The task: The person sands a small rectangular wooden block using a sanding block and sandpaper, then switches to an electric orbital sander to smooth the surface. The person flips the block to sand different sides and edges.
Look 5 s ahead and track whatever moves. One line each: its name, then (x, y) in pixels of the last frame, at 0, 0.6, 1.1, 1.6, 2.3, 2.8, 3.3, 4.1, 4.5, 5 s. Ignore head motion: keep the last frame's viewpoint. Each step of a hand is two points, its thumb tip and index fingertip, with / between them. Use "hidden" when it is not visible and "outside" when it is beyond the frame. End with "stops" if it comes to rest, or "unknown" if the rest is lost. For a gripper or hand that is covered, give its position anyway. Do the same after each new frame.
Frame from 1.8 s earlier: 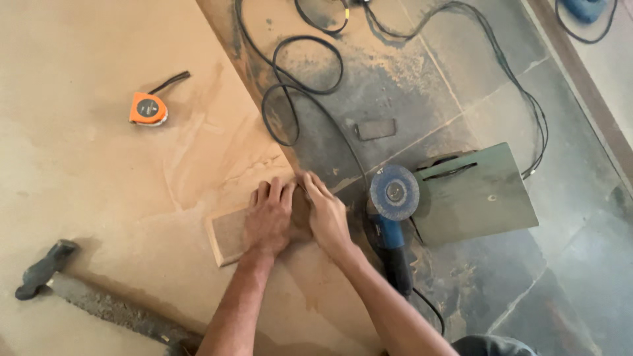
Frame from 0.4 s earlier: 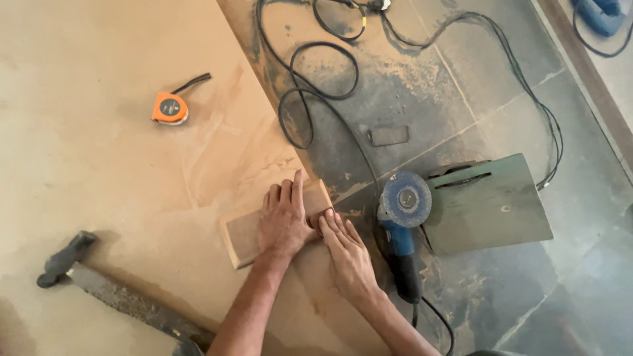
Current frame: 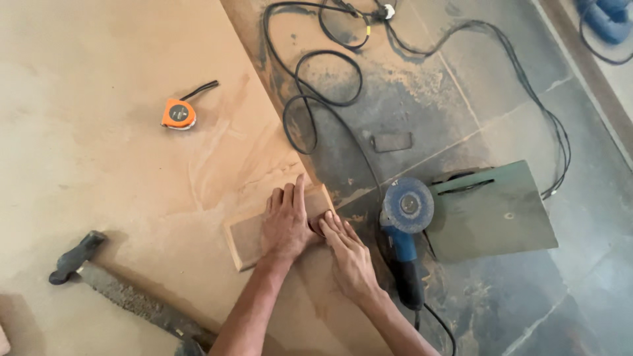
rectangular wooden block with bevelled edges: (281, 227) (279, 227) (277, 229) (284, 229) (318, 278) (329, 284) (319, 271) (317, 245) (325, 240) (319, 228)
small folded piece of sandpaper: (319, 224) (318, 205) (321, 195) (324, 186) (360, 245) (360, 249) (363, 244) (338, 252) hidden hidden
left hand: (320, 220)/(300, 173) (300, 214)/(302, 171) (320, 229)/(303, 172) (313, 223)/(309, 175) (320, 217)/(285, 182) (330, 307)/(312, 273) (338, 298)/(309, 270) (333, 290)/(307, 267) (330, 284)/(307, 250) (321, 263)/(310, 243)
right hand: (335, 240)/(325, 216) (338, 221)/(322, 196) (327, 197)/(320, 179) (330, 199)/(327, 178) (373, 255)/(370, 242) (371, 252)/(368, 240) (372, 252)/(368, 245) (321, 249)/(342, 245) (324, 250)/(337, 242) (318, 262)/(332, 252)

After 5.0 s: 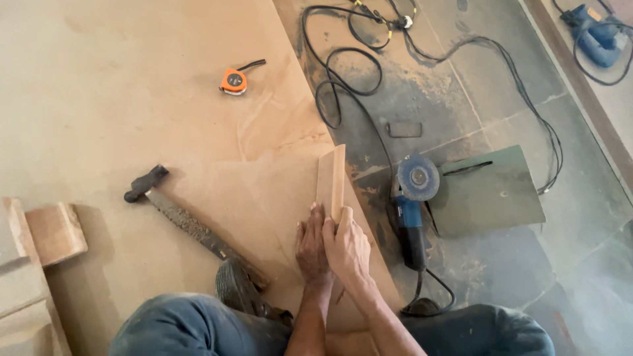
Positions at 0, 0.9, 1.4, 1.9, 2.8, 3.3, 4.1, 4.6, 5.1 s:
rectangular wooden block with bevelled edges: (331, 196) (327, 186) (320, 180) (324, 178) (316, 175) (329, 185) (328, 185) (340, 183) (335, 186)
left hand: (331, 225)/(323, 208) (331, 210)/(315, 193) (335, 215)/(314, 200) (321, 217)/(311, 195) (331, 209)/(313, 194) (328, 210)/(316, 191) stops
right hand: (329, 219)/(341, 215) (320, 115)/(340, 109) (310, 175)/(333, 156) (314, 174)/(335, 149) (306, 176)/(327, 167) (317, 129)/(342, 121) (318, 135)/(339, 128) (333, 183)/(353, 187) (339, 112)/(361, 114)

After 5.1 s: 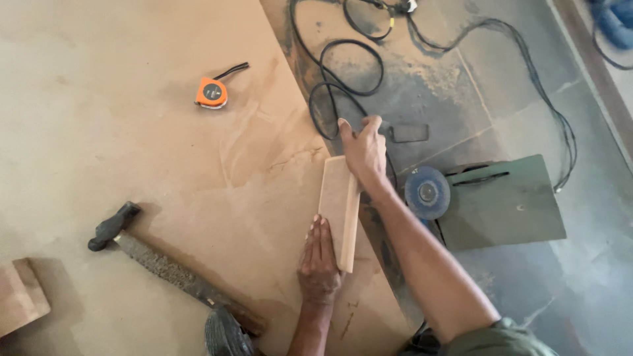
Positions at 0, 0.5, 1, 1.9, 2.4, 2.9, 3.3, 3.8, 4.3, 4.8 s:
rectangular wooden block with bevelled edges: (338, 213) (346, 220) (325, 270) (289, 302) (282, 280) (291, 294) (312, 306) (323, 293) (321, 291) (292, 272)
left hand: (327, 243)/(320, 220) (333, 252)/(328, 225) (323, 275)/(315, 277) (273, 305)/(268, 298) (259, 275)/(243, 274) (261, 289)/(279, 290) (291, 299)/(293, 302) (302, 300)/(297, 305) (298, 300)/(295, 287) (259, 282)/(287, 272)
right hand: (341, 123)/(367, 122) (337, 231)/(358, 231) (334, 296)/(344, 301) (296, 233)/(313, 221) (281, 233)/(325, 193) (282, 220)/(329, 177) (324, 202)/(377, 171) (342, 288)/(385, 265) (332, 329)/(365, 290) (360, 327)/(385, 294)

